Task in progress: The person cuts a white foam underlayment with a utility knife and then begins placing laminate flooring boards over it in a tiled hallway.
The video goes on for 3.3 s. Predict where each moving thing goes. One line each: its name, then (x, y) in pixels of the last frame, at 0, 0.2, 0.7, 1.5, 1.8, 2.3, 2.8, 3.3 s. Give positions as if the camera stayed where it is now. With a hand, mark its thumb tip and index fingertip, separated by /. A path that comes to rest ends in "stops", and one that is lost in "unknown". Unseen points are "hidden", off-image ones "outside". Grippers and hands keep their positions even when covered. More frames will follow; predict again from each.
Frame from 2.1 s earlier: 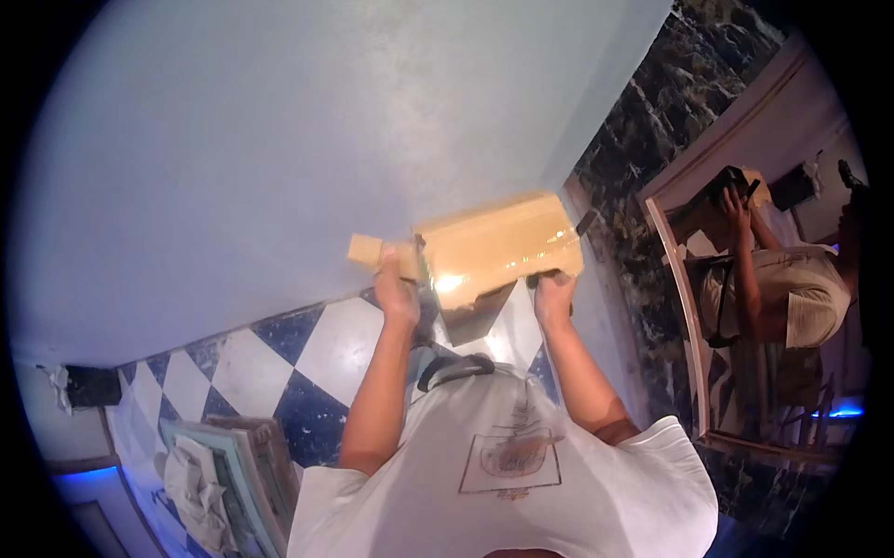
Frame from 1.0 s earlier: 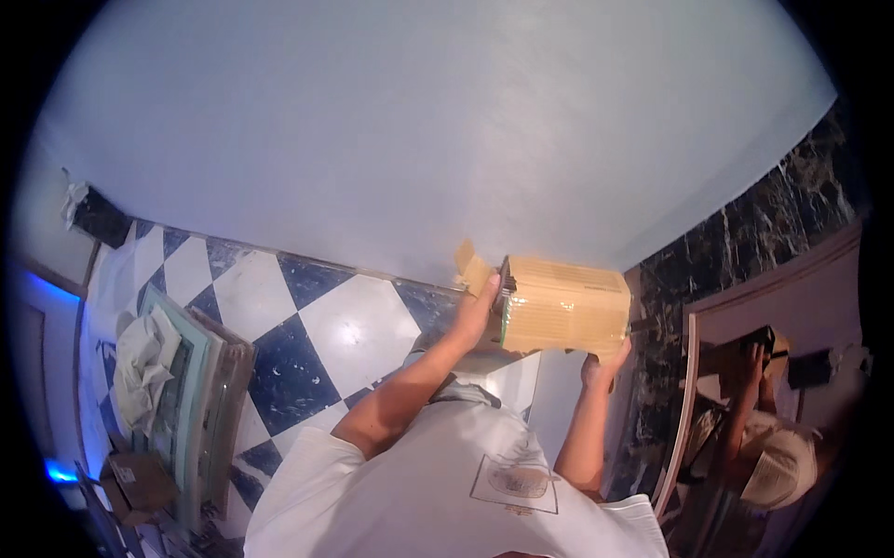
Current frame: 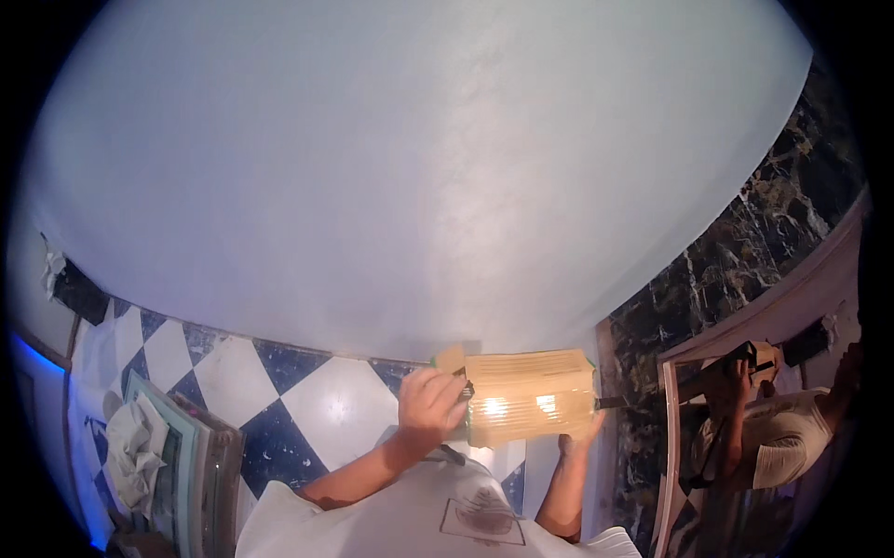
taped cardboard box: (529, 396) (524, 381) (529, 370) (535, 363) (532, 284) (463, 417) stops
stack of brown laminate boards: hidden hidden hidden hidden (538, 317) (546, 297) (594, 141) (605, 136)
green utility knife: (605, 403) hidden hidden hidden (646, 313) (656, 282) (751, 152) (641, 277)
left hand: (458, 402)/(464, 384) (460, 398)/(463, 383) (477, 397)/(465, 366) (472, 356)/(469, 348) (496, 302)/(475, 291) (506, 303)/(486, 300) (551, 65)/(538, 74) outside
right hand: (583, 398)/(579, 387) (574, 392)/(577, 381) (571, 377)/(572, 359) (576, 363)/(581, 350) (612, 301)/(615, 297) (630, 273)/(632, 269) (726, 131)/(719, 121) (620, 262)/(618, 249)

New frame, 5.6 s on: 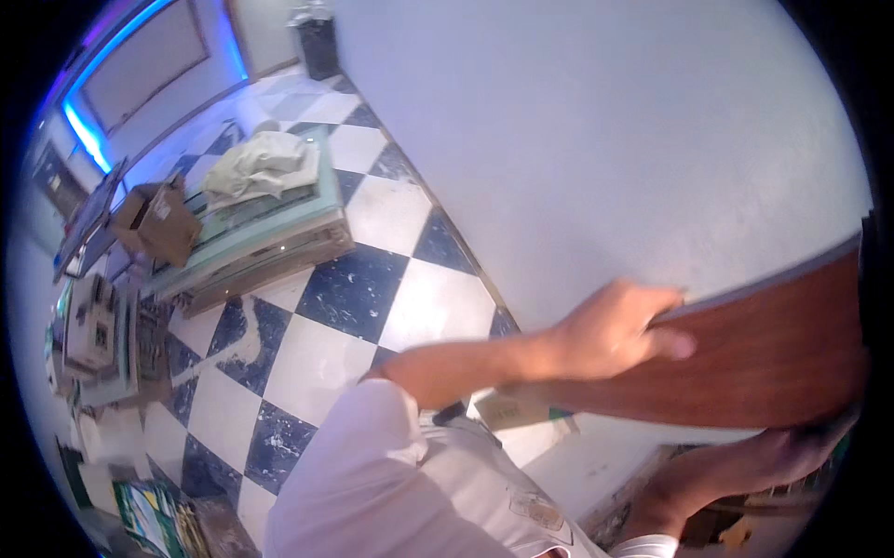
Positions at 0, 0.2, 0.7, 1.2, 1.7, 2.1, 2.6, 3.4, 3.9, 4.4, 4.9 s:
stack of brown laminate boards: (740, 360) (706, 324) (564, 132) (500, 55) (426, 5) outside outside (284, 24) (282, 50) (277, 57) (287, 72)
green utility knife: hidden (782, 428) (656, 197) (551, 68) (456, 1) outside outside (302, 21) (293, 43) (284, 48) (291, 60)
left hand: (712, 360)/(678, 329) (585, 329)/(579, 310) (455, 184)/(458, 185) (434, 93)/(433, 97) (391, 48)/(390, 53) (364, 23)/(364, 29) (338, 21)/(335, 25) (277, 40)/(274, 47) (274, 58)/(274, 65) (271, 66)/(273, 72) (275, 86)/(279, 91)

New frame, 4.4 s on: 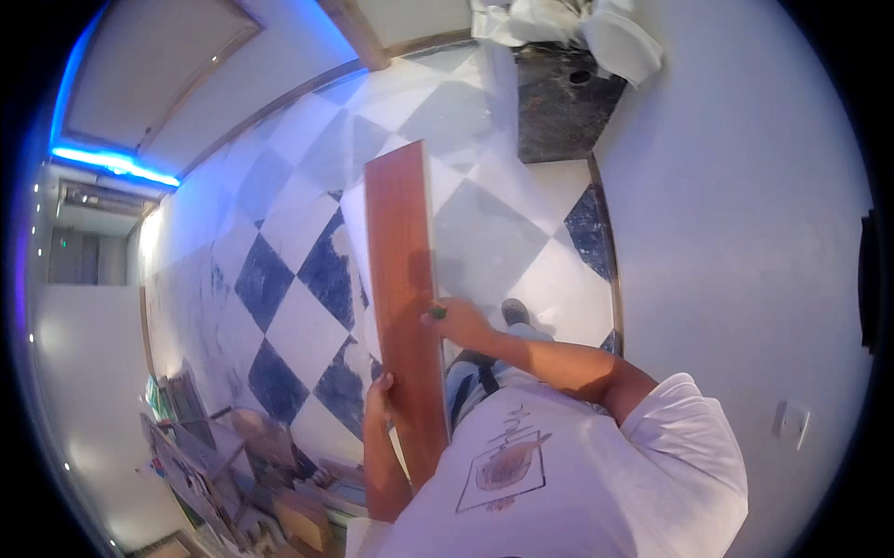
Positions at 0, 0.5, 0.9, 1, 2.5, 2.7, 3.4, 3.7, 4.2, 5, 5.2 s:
stack of brown laminate boards: (408, 314) (440, 365) (444, 408) (444, 407) (415, 231) (406, 196) (401, 129) (394, 112) (339, 107) (255, 147) (257, 158)
green utility knife: (437, 311) (464, 356) (475, 386) (473, 386) (433, 206) (427, 176) (447, 93) (465, 63) (446, 34) (385, 71) (391, 84)
left hand: (392, 371)/(402, 363) (413, 399)/(425, 400) (416, 423)/(422, 431) (417, 425)/(422, 432) (386, 276)/(397, 289) (380, 237)/(390, 254) (383, 158)/(392, 179) (380, 137)/(385, 157) (346, 109)/(350, 131) (281, 143)/(283, 158) (284, 147)/(285, 161)
right hand: (426, 317)/(440, 319) (454, 367)/(468, 378) (463, 395)/(469, 403) (463, 397)/(468, 405) (425, 210)/(437, 222) (420, 180)/(430, 190) (440, 99)/(447, 105) (450, 68)/(464, 75) (439, 41)/(449, 40) (370, 71)/(385, 75) (375, 83)/(391, 87)

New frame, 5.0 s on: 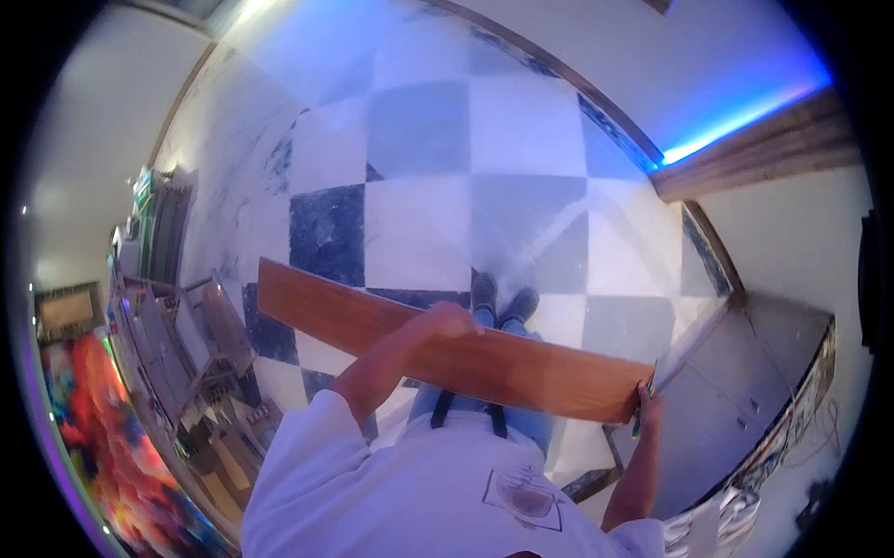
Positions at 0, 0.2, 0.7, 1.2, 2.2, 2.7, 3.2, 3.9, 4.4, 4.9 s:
stack of brown laminate boards: (447, 354) (435, 337) (411, 292) (386, 251) (385, 245) (380, 248) (594, 205) stops
green utility knife: (640, 416) (626, 410) (549, 399) (458, 349) (427, 325) (554, 304) (595, 267) (605, 259) (596, 262) (632, 246)
left hand: (483, 331)/(465, 328) (481, 317)/(463, 316) (438, 278)/(425, 276) (400, 238)/(392, 230) (400, 303)/(407, 308) (392, 301)/(402, 307) (420, 264)/(413, 262) (523, 207)/(524, 193) (643, 204)/(652, 200) (645, 200)/(653, 197)
right hand: (642, 383)/(639, 392) (628, 374)/(629, 380) (560, 358)/(557, 371) (474, 321)/(471, 330) (431, 306)/(426, 315) (548, 306)/(555, 307) (590, 273)/(601, 270) (600, 265)/(609, 266) (593, 268)/(603, 268) (628, 243)/(631, 248)

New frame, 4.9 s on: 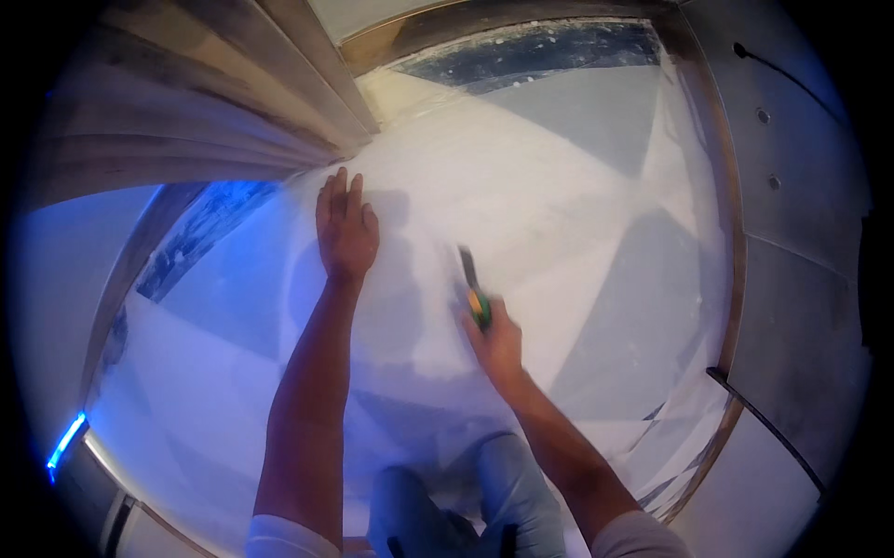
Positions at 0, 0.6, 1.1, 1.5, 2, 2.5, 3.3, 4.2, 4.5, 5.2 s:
green utility knife: (476, 299) (422, 183) (430, 178) (436, 174) (407, 169) (442, 260) (452, 260) (341, 242) (382, 302) (353, 342)
white foam underlayment sheet: (433, 293) (433, 293) (433, 293) (433, 293) (433, 293) (433, 293) (433, 293) (433, 293) (433, 293) (392, 307)
left hand: (365, 207)/(361, 178) (364, 208)/(361, 175) (370, 204)/(360, 170) (368, 195)/(374, 161) (368, 197)/(375, 161) (367, 198)/(374, 162) (299, 218)/(295, 192) stops
right hand: (467, 315)/(482, 303) (445, 216)/(455, 192) (445, 208)/(457, 184) (446, 198)/(460, 176) (418, 197)/(425, 194) (448, 286)/(458, 277) (457, 284)/(467, 280) (354, 264)/(364, 259) (388, 326)/(400, 314) (361, 225)/(357, 217)

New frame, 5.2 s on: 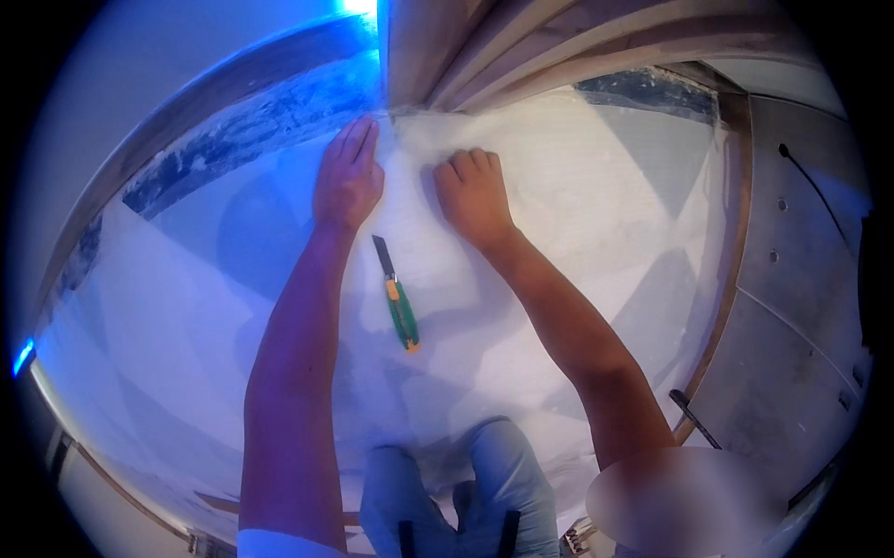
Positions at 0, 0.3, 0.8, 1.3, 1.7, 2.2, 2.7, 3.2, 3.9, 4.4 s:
white foam underlayment sheet: (454, 279) (450, 276) (462, 299) (447, 280) (454, 283) (466, 296) (471, 282) (469, 288) (521, 276) (495, 320)
left hand: (369, 160)/(375, 125) (369, 161)/(378, 122) (369, 161)/(378, 126) (382, 160)/(386, 132) (465, 211)/(471, 203) (461, 288)/(475, 267) (422, 224)/(412, 189) (415, 222)/(404, 188) (404, 221)/(398, 187) (321, 355)/(293, 345)
right hand: (449, 186)/(446, 176) (429, 161)/(427, 148) (474, 266)/(459, 253) (531, 164)/(533, 136) (532, 163)/(538, 130) (534, 161)/(543, 127) (537, 170)/(544, 132) (531, 143)/(544, 113) (554, 303)/(578, 282) (559, 288)/(584, 272)

